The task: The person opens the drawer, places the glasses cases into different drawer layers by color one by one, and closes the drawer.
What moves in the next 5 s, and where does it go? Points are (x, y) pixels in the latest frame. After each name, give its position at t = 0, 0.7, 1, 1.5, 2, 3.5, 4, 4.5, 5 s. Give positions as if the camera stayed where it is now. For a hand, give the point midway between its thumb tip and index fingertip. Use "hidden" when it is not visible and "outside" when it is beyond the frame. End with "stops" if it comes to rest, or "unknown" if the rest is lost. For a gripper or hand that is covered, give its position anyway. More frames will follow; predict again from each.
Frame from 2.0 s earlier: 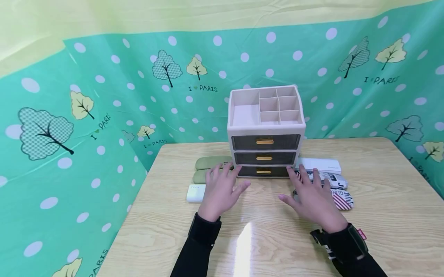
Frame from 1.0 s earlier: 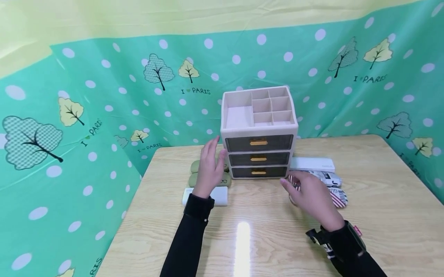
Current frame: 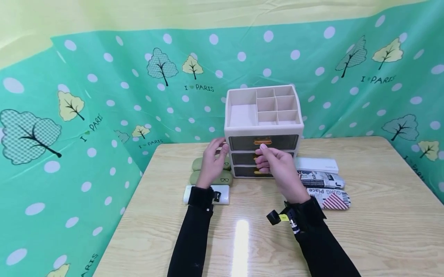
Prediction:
translucent gray drawer with gold handle: (263, 142) (263, 142) (264, 142) (263, 142) (264, 143) (265, 152) (265, 155) (265, 158) (267, 159)
right hand: (257, 150) (259, 141) (258, 141) (258, 140) (258, 142) (259, 157) (259, 160) (261, 164) (262, 168)

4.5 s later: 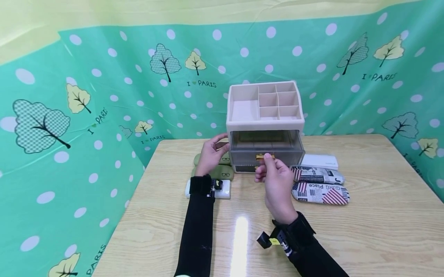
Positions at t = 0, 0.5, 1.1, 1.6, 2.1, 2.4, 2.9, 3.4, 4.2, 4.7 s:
right hand: (262, 159) (263, 163) (262, 168) (261, 170) (261, 173) (262, 174) (265, 175) (257, 184) (263, 202) (277, 189)

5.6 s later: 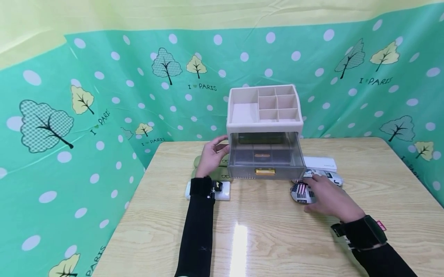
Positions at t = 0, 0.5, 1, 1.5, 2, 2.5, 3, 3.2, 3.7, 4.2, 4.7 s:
newspaper-print glasses case with flag pattern: (318, 195) (319, 194) (321, 194) (327, 185) (335, 168) (343, 147) (342, 133) (337, 129) (315, 123) (289, 128) (267, 138)
right hand: (302, 196) (309, 198) (313, 199) (321, 188) (329, 171) (336, 147) (335, 133) (329, 129) (308, 123) (282, 128) (260, 141)

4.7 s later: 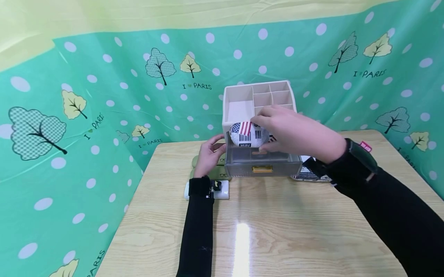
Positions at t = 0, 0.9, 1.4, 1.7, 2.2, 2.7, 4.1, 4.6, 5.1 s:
newspaper-print glasses case with flag pattern: (261, 136) (262, 149) (260, 153) (260, 153) (260, 154) (260, 154) (258, 142) stops
right hand: (255, 139) (253, 150) (251, 153) (251, 154) (259, 154) (265, 158) (268, 151) (268, 147) (269, 146)

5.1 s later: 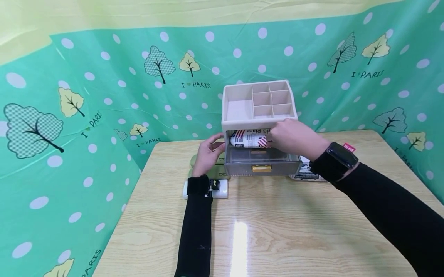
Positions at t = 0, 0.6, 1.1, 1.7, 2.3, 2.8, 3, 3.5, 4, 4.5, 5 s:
right hand: (268, 145) (271, 142) (275, 123) (312, 106) (313, 126) (309, 146) (308, 151) (303, 163) (305, 174) stops

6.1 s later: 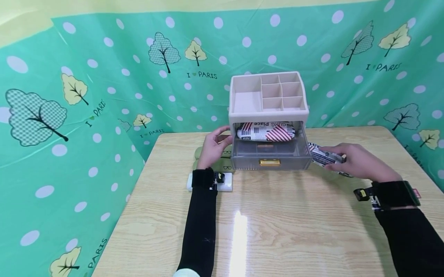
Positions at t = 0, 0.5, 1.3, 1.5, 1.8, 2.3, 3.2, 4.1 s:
newspaper-print glasses case with black lettering: (330, 159) (331, 145) (335, 126) (337, 120) (337, 113) (335, 105) (308, 107) (276, 126)
right hand: (323, 158) (326, 144) (330, 127) (331, 122) (333, 116) (332, 110) (305, 114) (272, 131)

